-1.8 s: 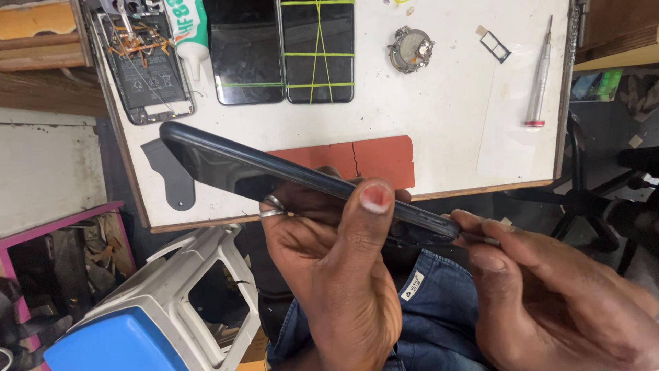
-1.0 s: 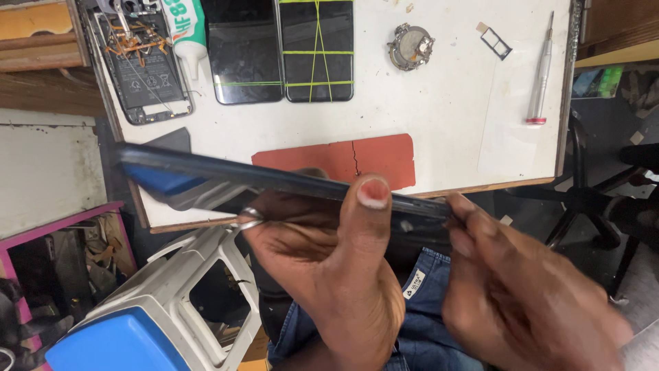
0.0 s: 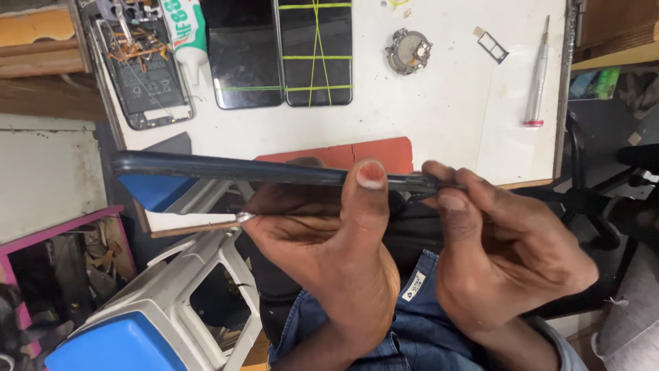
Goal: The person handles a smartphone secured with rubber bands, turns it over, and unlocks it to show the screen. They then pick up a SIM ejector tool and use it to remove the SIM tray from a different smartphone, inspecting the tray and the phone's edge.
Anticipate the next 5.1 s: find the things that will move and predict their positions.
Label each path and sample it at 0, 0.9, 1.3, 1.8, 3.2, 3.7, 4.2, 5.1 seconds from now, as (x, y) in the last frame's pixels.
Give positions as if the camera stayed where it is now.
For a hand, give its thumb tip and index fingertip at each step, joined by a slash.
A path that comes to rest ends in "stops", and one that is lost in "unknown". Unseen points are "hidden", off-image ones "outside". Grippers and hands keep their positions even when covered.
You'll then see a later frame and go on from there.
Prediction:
dark blue smartphone: (278, 188) (265, 232) (245, 183) (250, 195) (277, 192) (285, 208) (286, 207) (290, 198)
left hand: (371, 174)/(301, 174) (392, 199)/(292, 199) (351, 190)/(273, 170) (378, 197)/(269, 170) (394, 207)/(296, 167) (390, 212)/(295, 178) (393, 209)/(301, 175) (410, 215)/(308, 186)
right hand: (452, 185)/(468, 172) (474, 216)/(491, 210) (449, 214)/(458, 201) (441, 225)/(451, 191) (439, 235)/(446, 202) (437, 232)/(450, 198) (447, 226)/(450, 195) (434, 215)/(445, 197)

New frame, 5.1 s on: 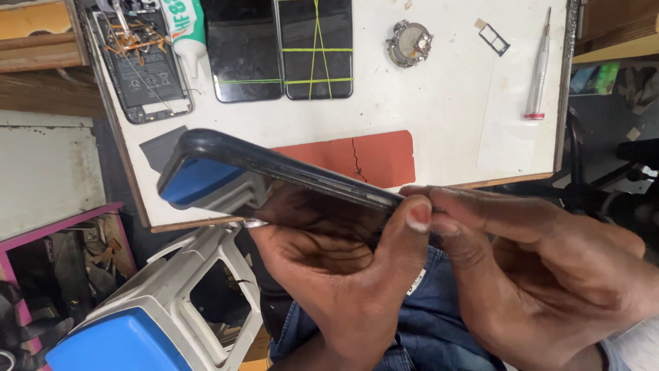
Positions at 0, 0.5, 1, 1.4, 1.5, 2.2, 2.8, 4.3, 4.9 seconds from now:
dark blue smartphone: (293, 196) (296, 170) (365, 192) (468, 244) (446, 226) (394, 214) (385, 216) (392, 257) (388, 260)
thin metal pry tool: hidden hidden hidden hidden (527, 199) (490, 209) (471, 207) hidden hidden
left hand: (415, 213)/(311, 183) (335, 174)/(320, 179) (315, 174)/(354, 164) (454, 303)/(422, 202) (451, 257)/(432, 214) (419, 243)/(396, 212) (431, 234)/(400, 208) (452, 261)/(424, 224) (439, 267)/(421, 230)
right hand: (439, 213)/(450, 195) (472, 238)/(482, 221) (413, 244)/(436, 217) (472, 272)/(468, 239) (466, 246)/(463, 204) (470, 221)/(479, 182) (472, 217)/(484, 188) (469, 249)/(483, 228) (439, 272)/(465, 255)

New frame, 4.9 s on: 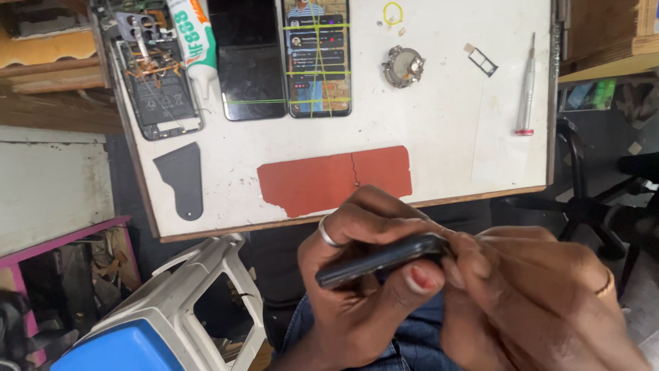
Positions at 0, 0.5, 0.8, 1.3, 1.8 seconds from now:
dark blue smartphone: (381, 263) (392, 280) (371, 260) (352, 241) (350, 252)
thin metal pry tool: hidden (464, 250) (461, 251) (457, 252) (444, 255)
left hand: (428, 269)/(412, 234) (449, 282)/(420, 244) (418, 265)/(398, 230) (341, 254)/(345, 219) (354, 263)/(351, 215)
right hand: (431, 275)/(454, 259) (460, 254)/(479, 244) (455, 271)/(448, 234) (465, 255)/(486, 245) (446, 269)/(468, 247)

